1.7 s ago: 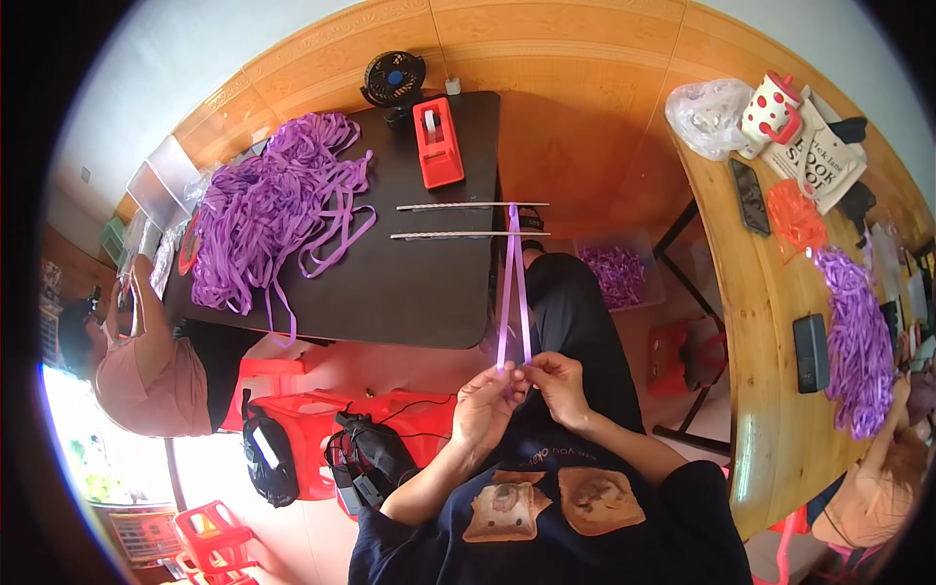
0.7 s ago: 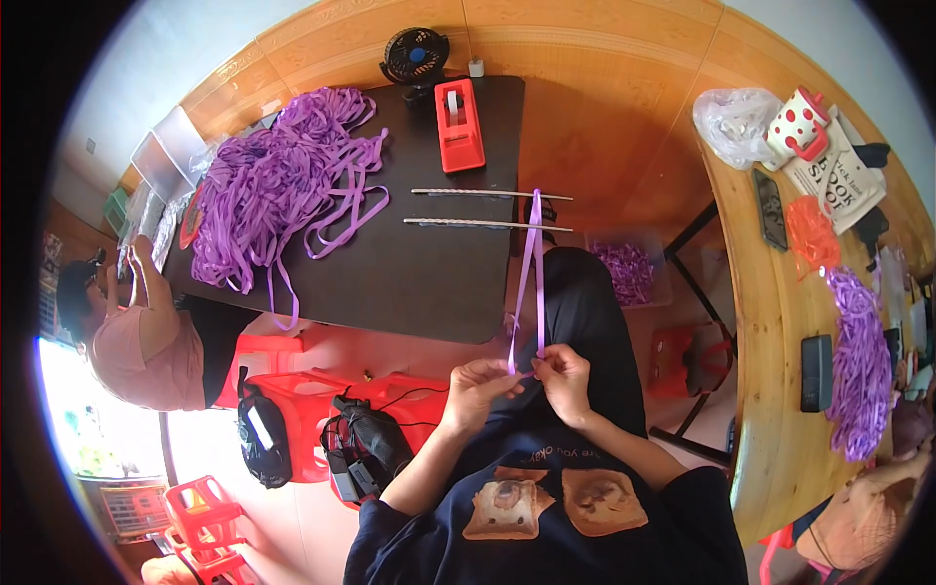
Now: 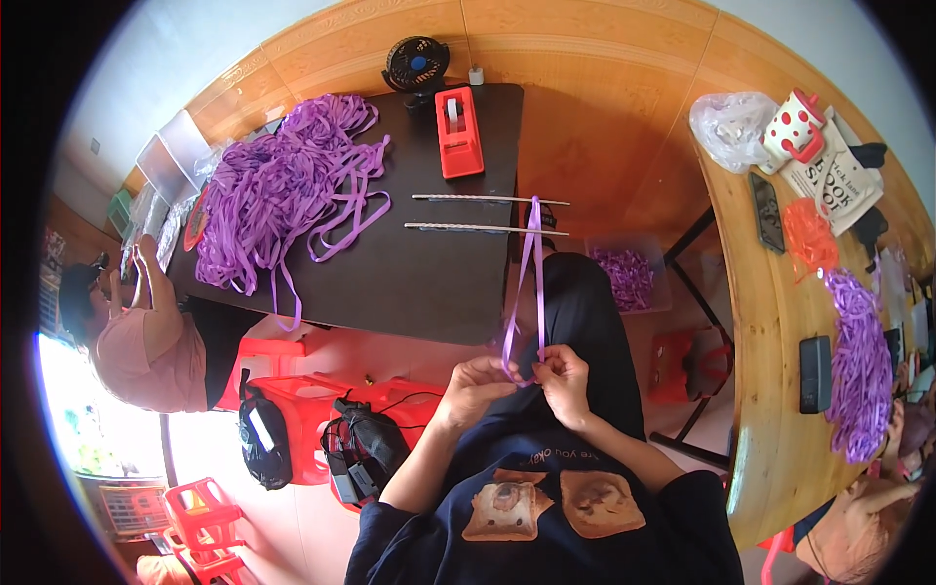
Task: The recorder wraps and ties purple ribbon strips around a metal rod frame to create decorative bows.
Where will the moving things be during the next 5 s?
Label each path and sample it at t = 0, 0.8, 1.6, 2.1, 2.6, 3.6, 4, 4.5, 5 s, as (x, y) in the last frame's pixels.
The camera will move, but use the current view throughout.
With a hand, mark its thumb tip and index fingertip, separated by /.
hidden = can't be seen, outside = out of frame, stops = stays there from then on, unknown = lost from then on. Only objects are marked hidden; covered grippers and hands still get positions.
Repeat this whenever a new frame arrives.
purple ribbon strip: (538, 273) (545, 271) (617, 363) (588, 376) (565, 395) (574, 306) (565, 319) (545, 331) (521, 320)
left hand: (508, 380)/(512, 368) (520, 373)/(529, 361) (599, 275)/(606, 295) (575, 364)/(579, 372) (569, 386)/(567, 398) (271, 292)/(273, 278) (279, 307)/(283, 305) (292, 312)/(297, 319) (314, 315)/(312, 307)
right hand: (536, 365)/(540, 357) (554, 374)/(559, 360) (651, 386)/(658, 374) (595, 367)/(595, 359) (586, 395)/(584, 375) (775, 309)/(772, 299) (770, 320)/(766, 311) (768, 325)/(762, 321) (768, 323)/(762, 317)

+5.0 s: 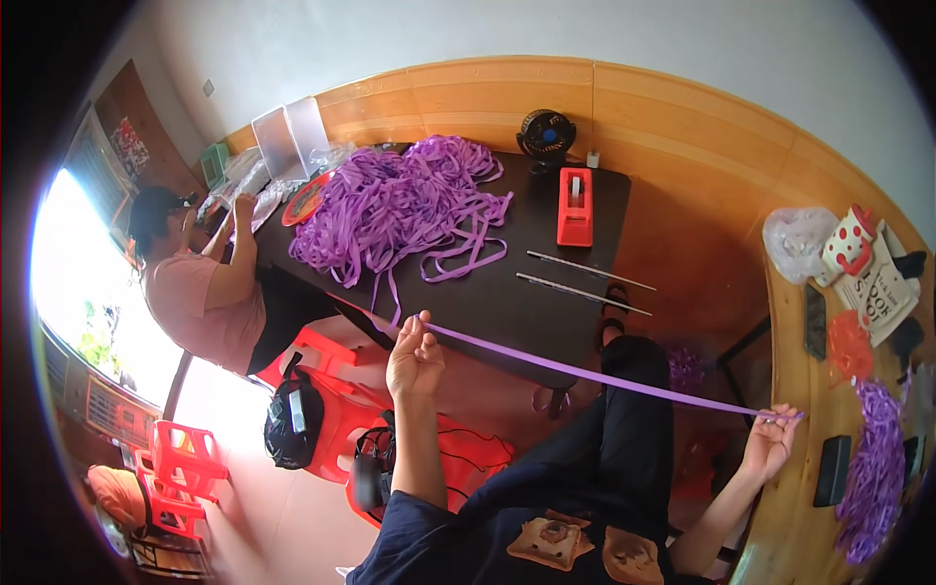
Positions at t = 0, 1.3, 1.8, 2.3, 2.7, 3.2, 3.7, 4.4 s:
purple ribbon strip: (600, 377) (607, 401) (602, 406) (576, 401) (572, 401) (632, 456) (605, 456) (606, 455)
left hand: (412, 324)/(412, 318) (370, 343)/(370, 333) (355, 355)/(357, 343) (369, 355)/(371, 344) (373, 352)/(375, 340) (566, 421)/(569, 415) (604, 438)/(611, 432) (605, 442)/(609, 438)
right hand: (800, 420)/(795, 414) (806, 426)/(805, 412) (802, 423)/(803, 410) (806, 423)/(805, 408) (806, 424)/(805, 407) (692, 423)/(691, 415) (619, 449)/(629, 439) (619, 450)/(625, 443)

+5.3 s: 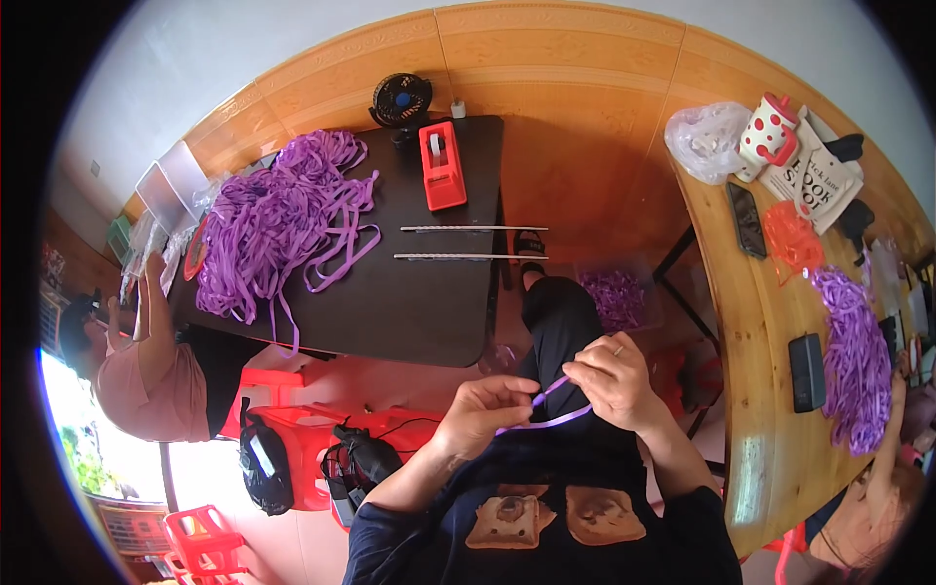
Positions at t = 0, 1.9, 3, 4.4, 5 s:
purple ribbon strip: (553, 418) (516, 305) (513, 326) (517, 323) (519, 311)
left hand: (527, 408)/(534, 393) (515, 385)/(519, 385) (515, 374)/(510, 369) (516, 363)/(522, 360) (515, 365)/(522, 362)
right hand: (579, 380)/(572, 371) (515, 362)/(512, 363) (510, 425)/(507, 424) (509, 424)/(504, 423) (546, 373)/(541, 369)

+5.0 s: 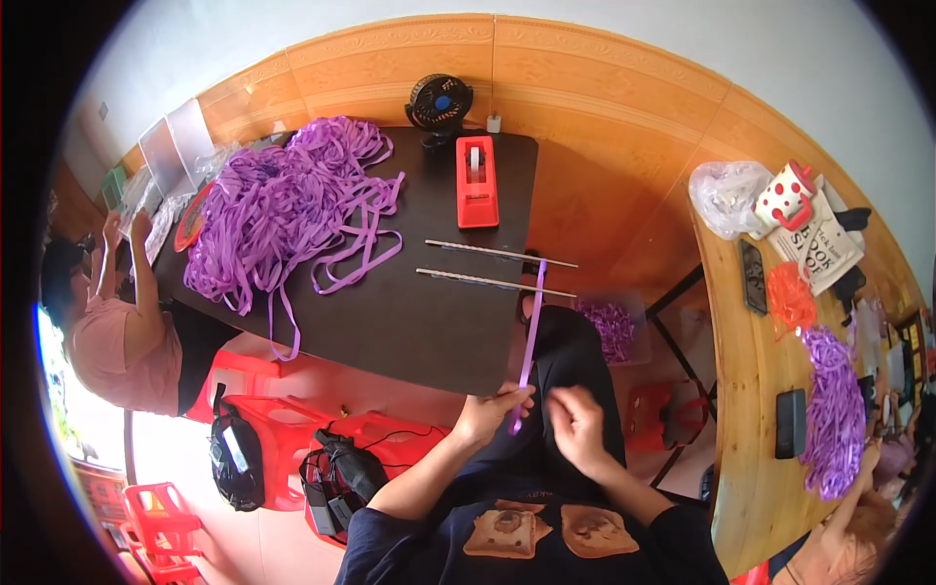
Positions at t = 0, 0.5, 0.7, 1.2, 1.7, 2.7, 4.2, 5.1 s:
purple ribbon strip: (532, 339) (535, 331) (537, 328) (546, 316) (547, 241) (536, 297) (535, 318) (540, 316)
left hand: (522, 393)/(529, 391) (524, 400)/(532, 398) (526, 402)/(535, 399) (507, 394)/(527, 388) (542, 367)/(552, 360) (536, 328)/(544, 326) (525, 374)/(531, 375) (521, 397)/(529, 391)
right hand: (553, 404)/(549, 400) (536, 364)/(537, 354) (535, 370)/(534, 357) (574, 310)/(558, 298) (548, 224)/(545, 232) (540, 345)/(531, 347) (553, 390)/(554, 365) (541, 357)/(537, 342)

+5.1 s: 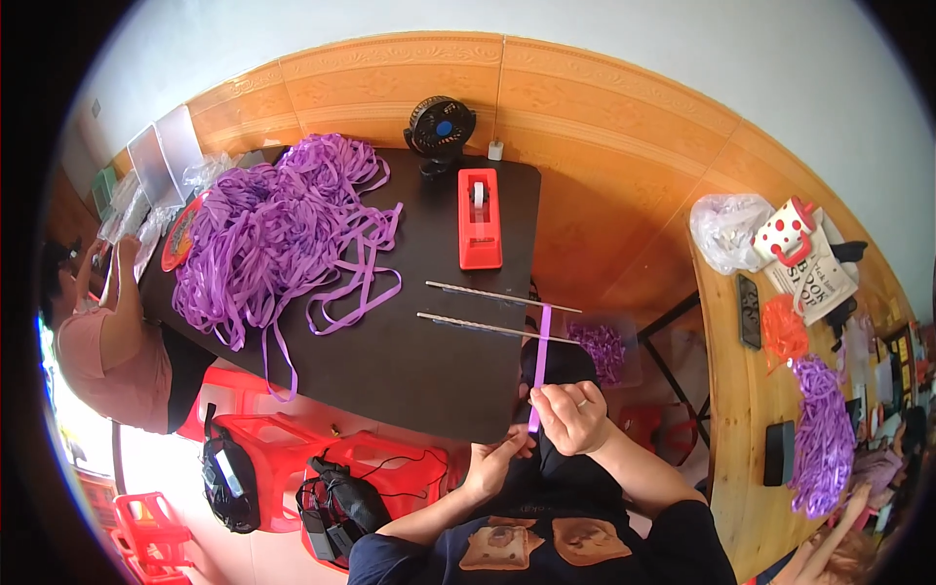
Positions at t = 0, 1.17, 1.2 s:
purple ribbon strip: (541, 360) (532, 334) (532, 335)
left hand: (520, 436)/(528, 430) (534, 328)/(533, 313) (533, 328)/(534, 313)
right hand: (543, 404)/(541, 392) (547, 330)/(537, 324) (548, 333)/(538, 325)

